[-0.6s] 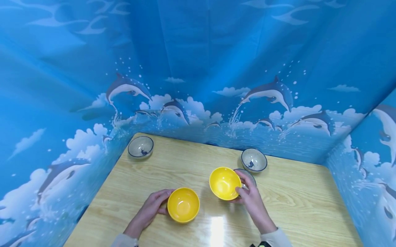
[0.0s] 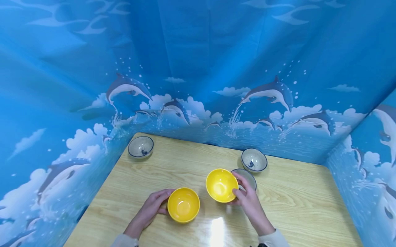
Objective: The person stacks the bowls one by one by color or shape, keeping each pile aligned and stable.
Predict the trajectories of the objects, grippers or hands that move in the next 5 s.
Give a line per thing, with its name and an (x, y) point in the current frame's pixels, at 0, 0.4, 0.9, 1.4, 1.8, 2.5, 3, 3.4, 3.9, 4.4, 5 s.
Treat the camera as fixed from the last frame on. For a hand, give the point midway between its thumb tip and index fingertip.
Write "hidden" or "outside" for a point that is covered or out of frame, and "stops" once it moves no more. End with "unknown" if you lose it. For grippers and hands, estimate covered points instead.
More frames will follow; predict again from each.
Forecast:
yellow bowl: (222, 186) (221, 187) (218, 189) (212, 192) (206, 195) (198, 198) (195, 199) (192, 199) (188, 204) (186, 205) (184, 206)
right hand: (232, 181) (231, 182) (228, 183) (222, 185) (215, 187) (208, 191) (205, 190) (202, 190) (197, 194) (195, 195) (195, 197)

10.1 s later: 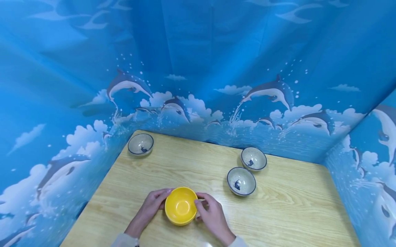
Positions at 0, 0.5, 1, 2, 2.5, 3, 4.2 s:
right hand: (193, 197) (201, 193) (214, 189) (237, 185) (246, 183) (253, 182) (253, 182)

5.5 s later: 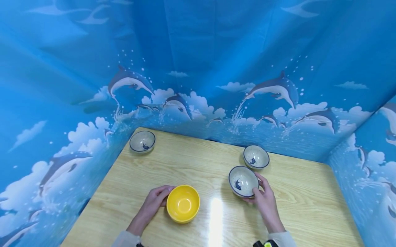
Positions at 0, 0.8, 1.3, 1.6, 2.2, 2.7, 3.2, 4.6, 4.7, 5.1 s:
gray blue-rimmed ceramic bowl: (244, 182) (239, 183) (235, 184) (233, 186) (229, 188) (225, 189) (222, 189) (221, 193) stops
right hand: (255, 181) (251, 181) (246, 182) (244, 183) (240, 185) (235, 186) (232, 186) (230, 188) stops

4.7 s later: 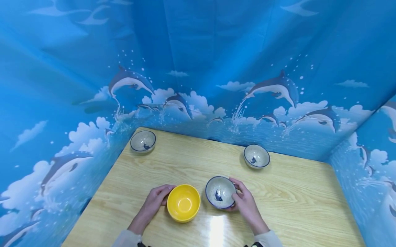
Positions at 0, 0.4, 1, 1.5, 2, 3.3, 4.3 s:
left hand: (173, 186) (173, 186) (173, 186) (173, 186) (173, 185) (198, 181) (207, 187)
right hand: (231, 188) (229, 189) (230, 188) (231, 187) (238, 188) (265, 177) (277, 165)

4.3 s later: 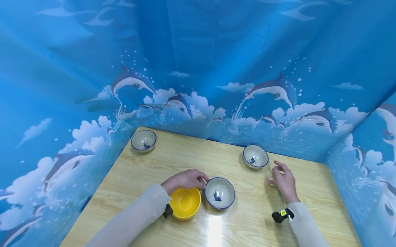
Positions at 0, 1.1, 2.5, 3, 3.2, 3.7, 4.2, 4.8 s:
right hand: (276, 165) (273, 164) (271, 157) (266, 157) (266, 158) (266, 161) (268, 163) (264, 164)

